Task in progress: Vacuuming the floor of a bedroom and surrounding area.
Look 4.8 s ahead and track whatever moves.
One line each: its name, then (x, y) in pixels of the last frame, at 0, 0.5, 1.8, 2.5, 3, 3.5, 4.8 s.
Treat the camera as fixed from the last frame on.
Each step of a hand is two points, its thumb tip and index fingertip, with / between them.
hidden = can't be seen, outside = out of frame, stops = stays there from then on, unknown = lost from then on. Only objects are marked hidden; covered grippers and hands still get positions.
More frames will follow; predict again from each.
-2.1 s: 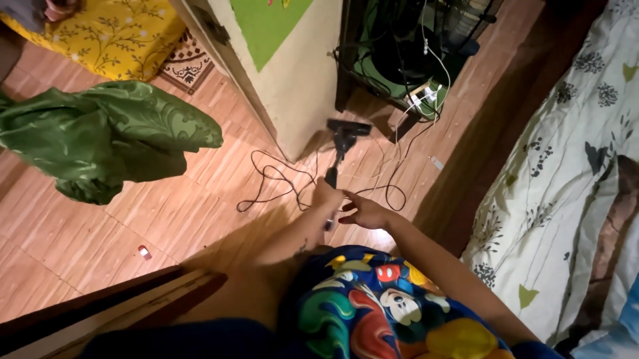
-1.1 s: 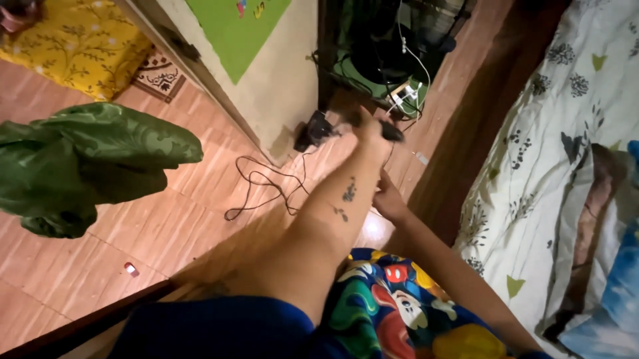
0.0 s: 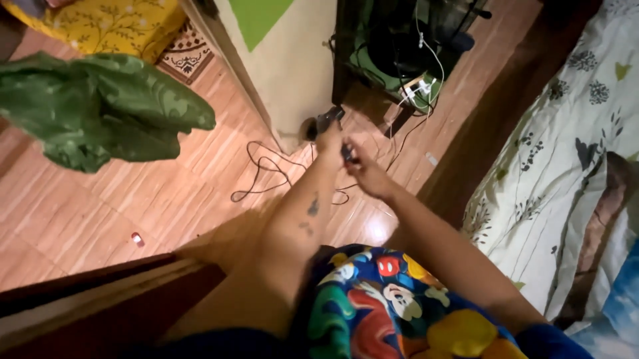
black corded stick vacuum: (332, 132) (327, 187) (295, 224) (311, 228) (358, 247) (356, 201) (344, 135)
left hand: (336, 117)/(340, 128) (320, 220)/(313, 216) (299, 252)/(287, 236) (315, 258)/(310, 254) (373, 284)/(361, 269) (363, 232)/(353, 224) (347, 148)/(348, 151)
right hand: (347, 164)/(349, 135) (323, 253)/(316, 236) (312, 283)/(309, 245) (356, 274)/(334, 248) (385, 274)/(359, 253) (380, 251)/(362, 230) (354, 190)/(356, 165)

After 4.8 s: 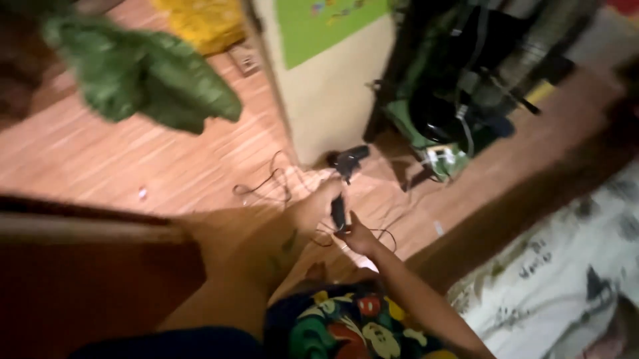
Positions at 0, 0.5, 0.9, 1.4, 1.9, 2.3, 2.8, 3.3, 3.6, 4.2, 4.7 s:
black corded stick vacuum: (342, 177) (322, 246) (322, 314) outside outside outside outside outside outside (221, 284) (226, 244)
left hand: (341, 191)/(341, 194) (325, 279)/(318, 263) outside outside outside outside outside outside outside (259, 308)/(252, 307) (254, 261)/(252, 263)
right hand: (334, 234)/(347, 209) (326, 244)/(307, 220) (336, 322)/(320, 325) outside (345, 346)/(326, 351) (324, 337)/(302, 338) outside outside (301, 332)/(280, 331) (293, 252)/(273, 256) (302, 219)/(279, 226)

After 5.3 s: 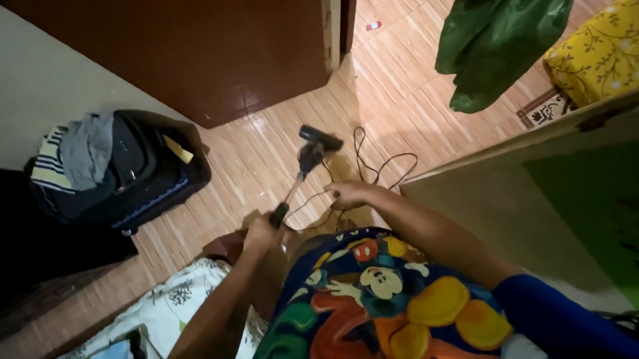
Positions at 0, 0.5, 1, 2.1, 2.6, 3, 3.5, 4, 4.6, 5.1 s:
black corded stick vacuum: (302, 176) (330, 160) (344, 143) (346, 128) (322, 168) (280, 226) (293, 225) (310, 248) (306, 269) (243, 316)
left hand: (280, 227)/(275, 215) (305, 203)/(305, 193) (325, 180)/(322, 169) (341, 160)/(328, 149) (307, 194)/(297, 178) (244, 267)/(240, 245) (254, 253)/(266, 234) (274, 274)/(284, 255) (267, 309)/(273, 282) outside/(209, 357)
right hand: (331, 209)/(325, 188) (333, 212)/(326, 190) (345, 210)/(340, 187) (348, 210)/(343, 187) (320, 223)/(313, 201) (282, 258)/(276, 234) (290, 285)/(282, 273) (280, 288)/(277, 266) (300, 296)/(294, 278) (292, 307)/(282, 287)

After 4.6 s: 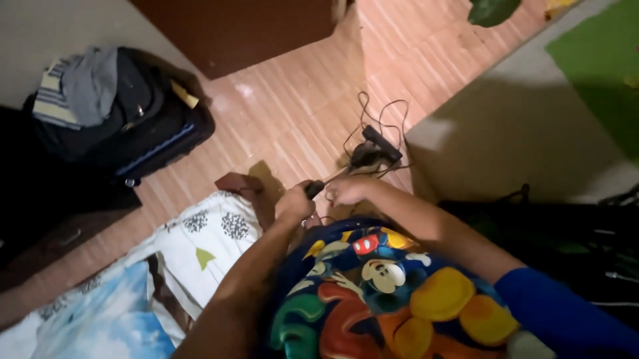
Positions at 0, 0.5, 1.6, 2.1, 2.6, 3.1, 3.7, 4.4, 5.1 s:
black corded stick vacuum: (347, 169) (286, 214) (315, 161) (275, 216) (291, 175) (374, 123) (343, 182) (325, 192) (239, 164)
left hand: (310, 206)/(313, 183) (257, 276)/(254, 251) (304, 197)/(286, 179) (259, 277)/(248, 265) (267, 228)/(264, 209) (348, 161)/(344, 155) (332, 210)/(324, 202) (324, 230)/(308, 232) (255, 183)/(258, 192)
right hand: (334, 207)/(326, 193) (327, 217)/(314, 202) (330, 220)/(318, 202) (318, 221)/(305, 206) (328, 217)/(315, 196) (357, 185)/(350, 138) (330, 220)/(308, 194) (318, 220)/(304, 219) (243, 180)/(225, 180)

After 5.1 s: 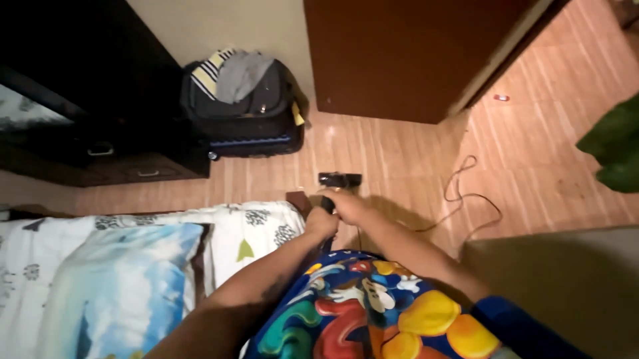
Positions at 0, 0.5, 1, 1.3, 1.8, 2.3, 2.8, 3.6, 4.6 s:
black corded stick vacuum: (333, 190) (315, 130) (306, 91) (306, 71) (307, 71) (264, 81) (269, 93) (269, 146) (301, 147)
brown door with silver knob: (404, 52) (404, 52) (404, 52) (404, 52) (404, 52) outside outside (391, 24) (502, 134)
left hand: (338, 213)/(334, 223) (320, 157)/(314, 163) (305, 120)/(297, 119) (296, 91)/(288, 87) (311, 69)/(314, 72) (268, 79)/(266, 82) (269, 89)/(267, 94) (273, 130)/(271, 133) (290, 164)/(288, 153)
right hand: (329, 206)/(315, 197) (318, 153)/(305, 134) (337, 111)/(320, 101) (322, 76)/(311, 58) outside outside outside (370, 45)/(378, 31) (394, 180)/(400, 155)

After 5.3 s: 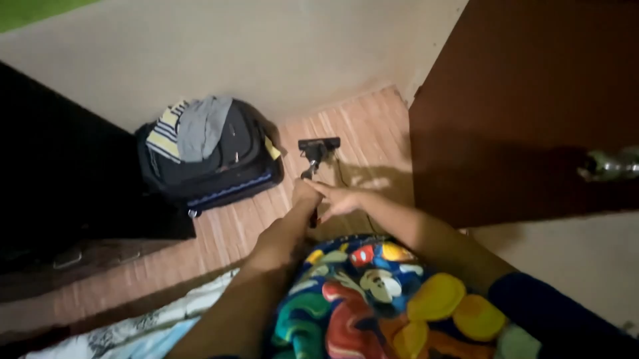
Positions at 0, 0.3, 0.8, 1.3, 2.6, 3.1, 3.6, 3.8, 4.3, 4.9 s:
black corded stick vacuum: (312, 169) (320, 159) (304, 147) (300, 122) (397, 89) (407, 84) (399, 62) (400, 54) (386, 67) (432, 73)
left hand: (321, 189)/(303, 182) (325, 176)/(317, 182) (318, 159)/(308, 164) (314, 134)/(309, 139) (410, 112)/(404, 110) (406, 110)/(397, 99) (381, 82)/(376, 70) (379, 67)/(381, 53) (377, 66)/(374, 71) (442, 86)/(439, 91)
right hand: (322, 224)/(304, 181) (335, 212)/(317, 172) (327, 192)/(308, 156) (321, 159)/(306, 122) (416, 135)/(410, 102) (406, 124)/(414, 86) (392, 98)/(400, 64) (393, 91)/(404, 56) (392, 87)/(401, 55) (435, 111)/(435, 95)

